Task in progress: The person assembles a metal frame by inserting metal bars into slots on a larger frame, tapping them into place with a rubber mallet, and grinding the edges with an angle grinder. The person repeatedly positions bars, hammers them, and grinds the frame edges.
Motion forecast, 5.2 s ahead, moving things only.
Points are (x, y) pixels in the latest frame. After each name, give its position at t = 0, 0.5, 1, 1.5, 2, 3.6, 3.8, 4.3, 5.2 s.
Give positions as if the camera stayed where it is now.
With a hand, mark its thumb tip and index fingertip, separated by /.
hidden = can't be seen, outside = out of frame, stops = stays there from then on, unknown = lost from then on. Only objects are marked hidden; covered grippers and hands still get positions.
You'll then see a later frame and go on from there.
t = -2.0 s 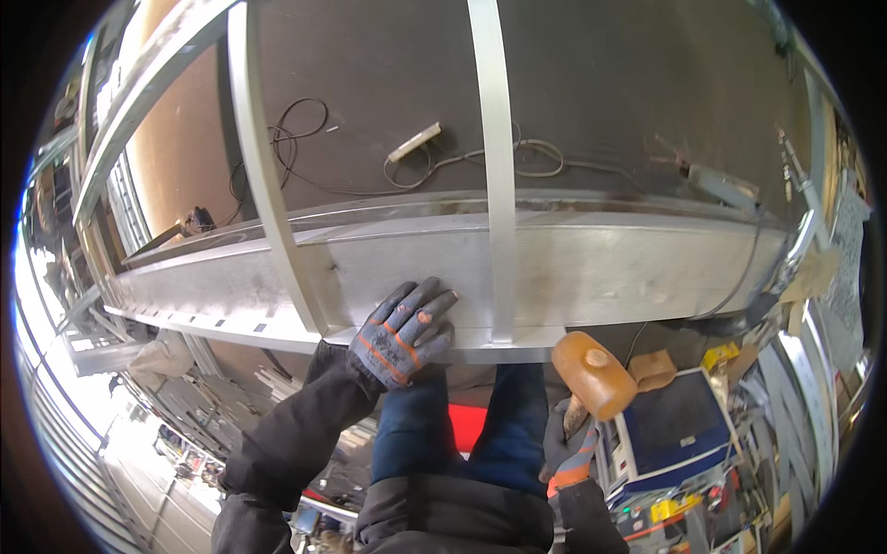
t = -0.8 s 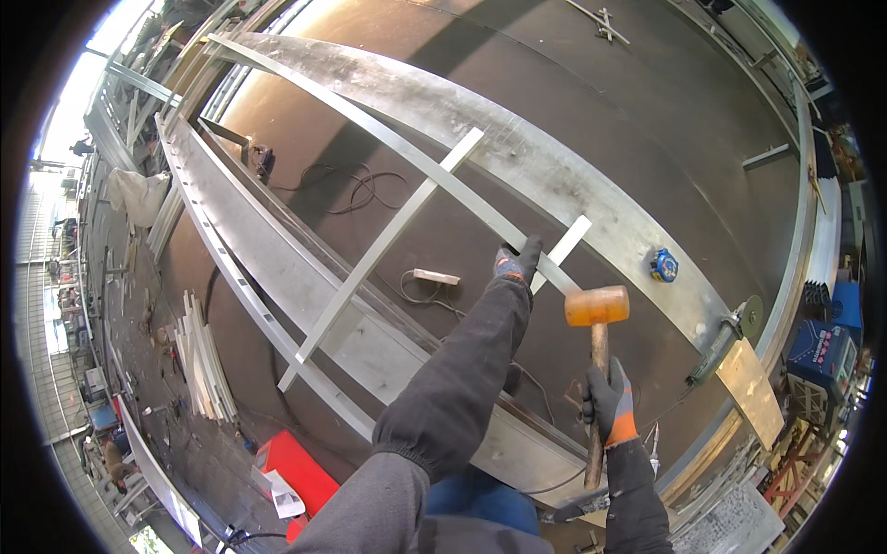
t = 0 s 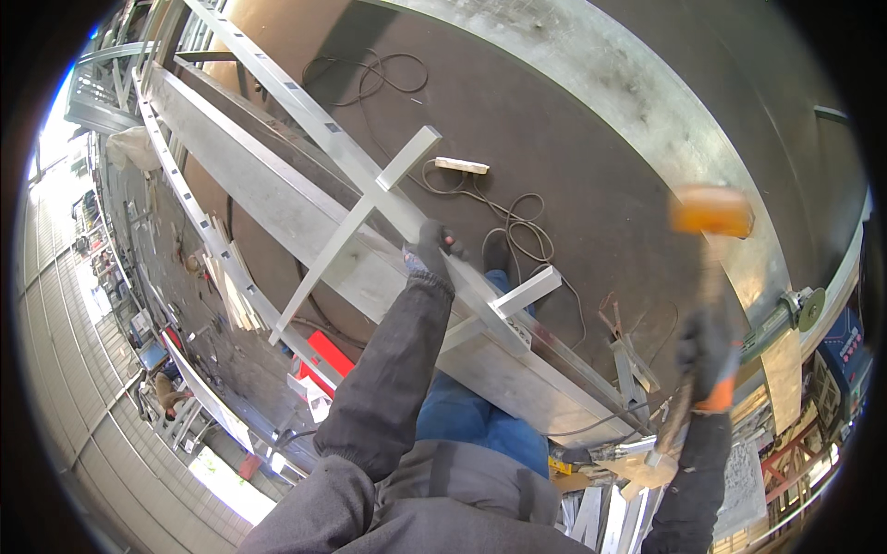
orange rubber mallet with wooden handle: (712, 247) (740, 258) (612, 311) (577, 303) (575, 342) (600, 363) (612, 304) (605, 309) (621, 285)
slotted metal frame with two crossbars: (344, 234) (345, 231) (336, 238) (334, 249) (337, 253) (354, 235) (361, 225) (365, 231) (365, 234)
left hand: (438, 222)/(439, 232) (431, 232)/(429, 244) (431, 235)/(431, 239) (438, 230)/(440, 236) (385, 404)/(380, 395) (375, 372)/(380, 368) (359, 375)/(362, 368) (349, 382)/(355, 377) (354, 390)/(365, 388)
right hand: (705, 306)/(703, 296) (727, 316)/(723, 323) (609, 366)/(614, 351) (580, 355)/(582, 349) (570, 386)/(577, 373) (584, 390)/(591, 375) (615, 336)/(618, 328) (626, 340)/(628, 344) (623, 323)/(622, 326)

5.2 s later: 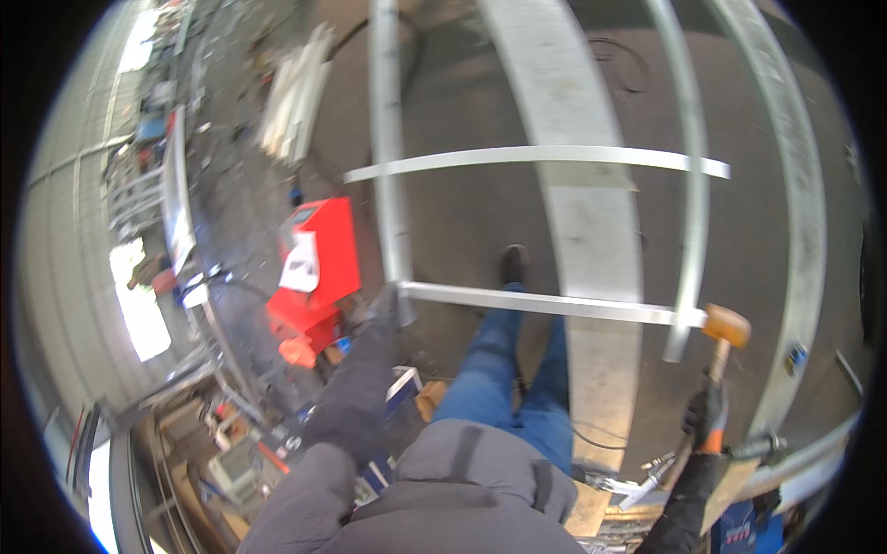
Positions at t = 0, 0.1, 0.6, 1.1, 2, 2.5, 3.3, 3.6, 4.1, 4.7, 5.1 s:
orange rubber mallet with wooden handle: (722, 352) (725, 349) (737, 347) (717, 356) (678, 355) (684, 348) (761, 374) (592, 295) (492, 280) (701, 361) (706, 337)
slotted metal frame with two crossbars: (547, 154) (549, 153) (549, 149) (544, 147) (492, 157) (486, 153) (543, 148) (512, 146) (511, 142) (539, 151) (548, 145)
left hand: (384, 281)/(392, 286) (388, 280)/(405, 282) (415, 273)/(435, 283) (407, 279)/(404, 273) (349, 263)/(368, 268) (355, 258)/(363, 263) (420, 307)/(416, 294) (429, 310)/(419, 292) (440, 306)/(429, 288) (537, 335)/(538, 299) (641, 313)/(650, 296)
right hand: (709, 378)/(701, 380) (717, 378)/(714, 370) (725, 371)/(723, 366) (710, 381)/(704, 373) (667, 399)/(664, 392) (671, 392)/(663, 392) (721, 398)/(732, 394) (578, 350)/(584, 328) (509, 309)/(506, 290) (656, 370)/(670, 379) (666, 345)/(681, 354)

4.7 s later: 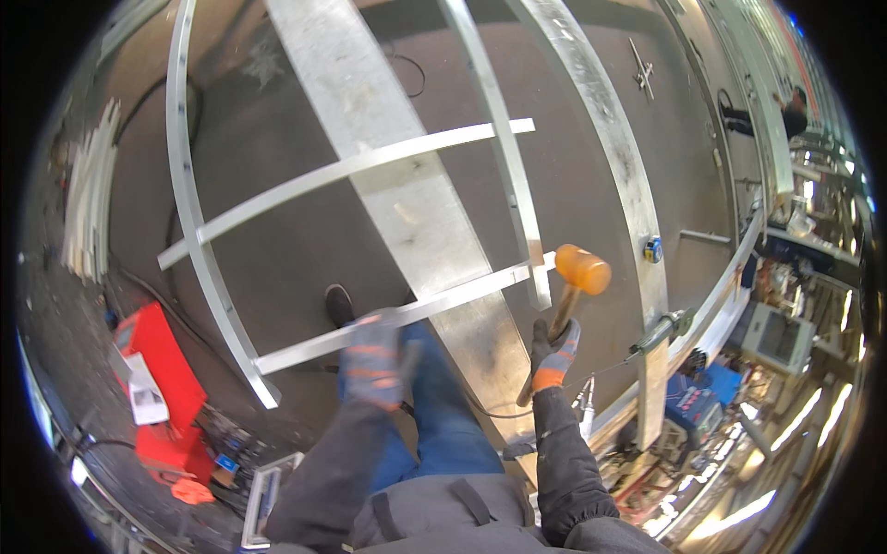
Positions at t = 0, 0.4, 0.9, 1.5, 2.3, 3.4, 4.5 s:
orange rubber mallet with wooden handle: (572, 294) (574, 273) (609, 256) (648, 195) stops
slotted metal frame with two crossbars: (346, 168) (351, 162) (375, 147) (402, 141) (355, 177) (415, 153) (425, 170)
left hand: (411, 351)/(395, 316) (494, 284)/(494, 266) (516, 266)/(513, 244) (428, 340)/(423, 315) (250, 327)/(227, 333) (321, 312)/(317, 314) (271, 275)/(267, 251)
right hand: (536, 323)/(553, 322) (530, 300)/(548, 299) (571, 284)/(580, 280) (622, 220)/(634, 222) (634, 310)/(639, 308) (648, 325)/(655, 328) (371, 316)/(395, 284)

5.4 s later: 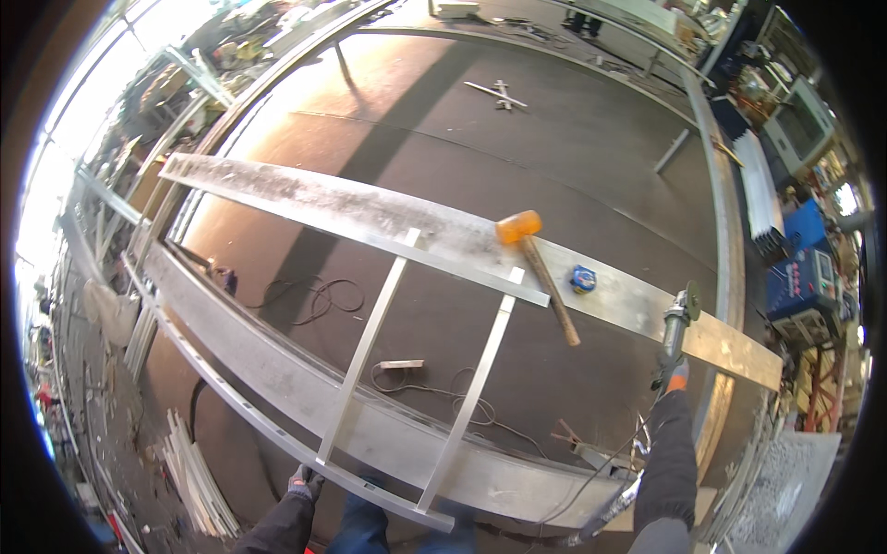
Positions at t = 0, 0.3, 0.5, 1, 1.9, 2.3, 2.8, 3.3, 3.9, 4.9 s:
slotted metal frame with two crossbars: (367, 339) (366, 349) (356, 376) (356, 376) (356, 376) (357, 378) (354, 382) (353, 379) (351, 381) (352, 390)
green angle grinder: (676, 330) (632, 539) outside outside (242, 491) (268, 480) (271, 475) (269, 476) (268, 473) (269, 482)
left hand: (326, 472)/(318, 461) (338, 488)/(338, 471) outside outside (223, 457)/(243, 452) (279, 420)/(286, 409) (275, 417)/(278, 408) (274, 419)/(277, 409) (275, 420)/(278, 411) (275, 408)/(280, 405)
right hand: (661, 354)/(665, 353) (582, 548)/(590, 540) outside outside (254, 489)/(263, 493) (280, 466)/(290, 472) (281, 460)/(291, 467) (281, 462)/(290, 468) (281, 461)/(291, 467) (280, 468)/(291, 474)

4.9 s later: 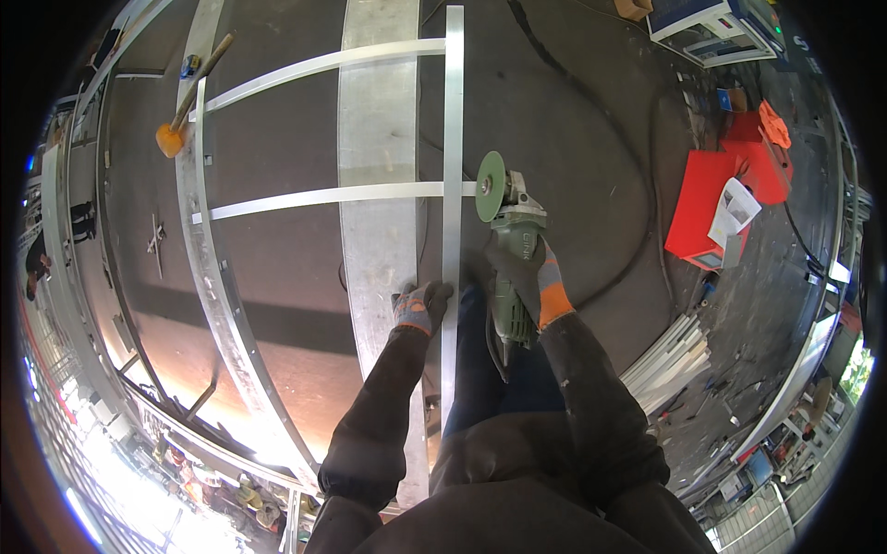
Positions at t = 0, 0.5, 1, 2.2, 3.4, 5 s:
slotted metal frame with two crossbars: (330, 195) (317, 197) (308, 201) (310, 200) (299, 196) (339, 211)
green angle grinder: (513, 256) (500, 253) (503, 251) (516, 272) outside (205, 19)
left hand: (445, 294)/(446, 290) (454, 290)/(451, 290) (459, 287)/(453, 289) (456, 285)/(450, 287) (625, 61)/(613, 71) (475, 63)/(452, 90)
right hand: (496, 251)/(505, 235) (481, 252)/(490, 237) (487, 252)/(492, 236) (503, 269)/(509, 257) outside (218, 24)/(218, 15)

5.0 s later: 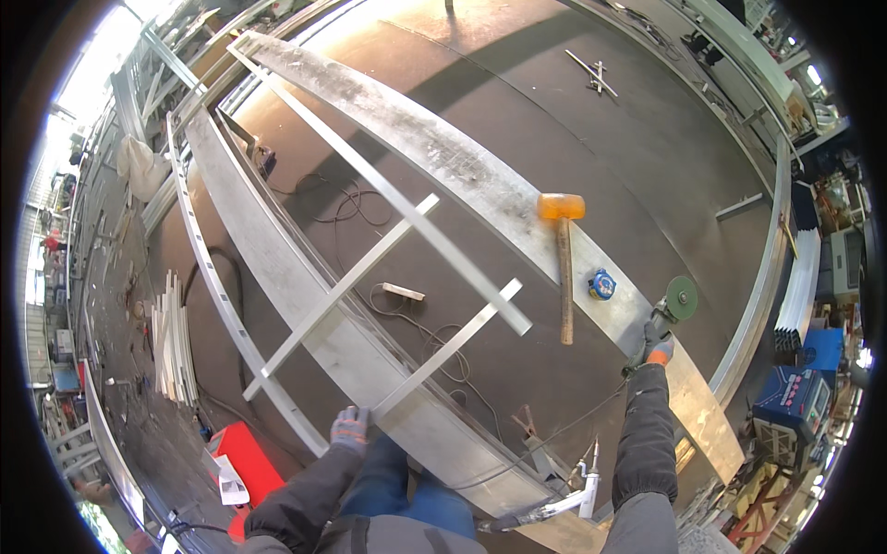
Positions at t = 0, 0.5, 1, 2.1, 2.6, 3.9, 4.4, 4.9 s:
orange rubber mallet with wooden handle: (563, 235) (563, 235) (565, 238) (460, 201) (436, 230) (361, 297) (346, 301) (427, 254)
slotted metal frame with two crossbars: (341, 289) (331, 295) (299, 339) (282, 346) (282, 352) (327, 376) (322, 381) (328, 332)
left hand: (367, 436)/(365, 409) (452, 351)/(429, 331) (462, 363)/(449, 363) (439, 386)/(412, 381) (446, 389)/(425, 382) (266, 427)/(266, 433) (265, 432)/(265, 438) (314, 402)/(315, 403)
right hand: (646, 324)/(661, 328) (656, 337)/(671, 342) (570, 295)/(597, 281) (507, 275)/(508, 276) (476, 312)/(494, 296) (460, 352)/(474, 338) (450, 358)/(462, 345) (494, 323)/(511, 316)

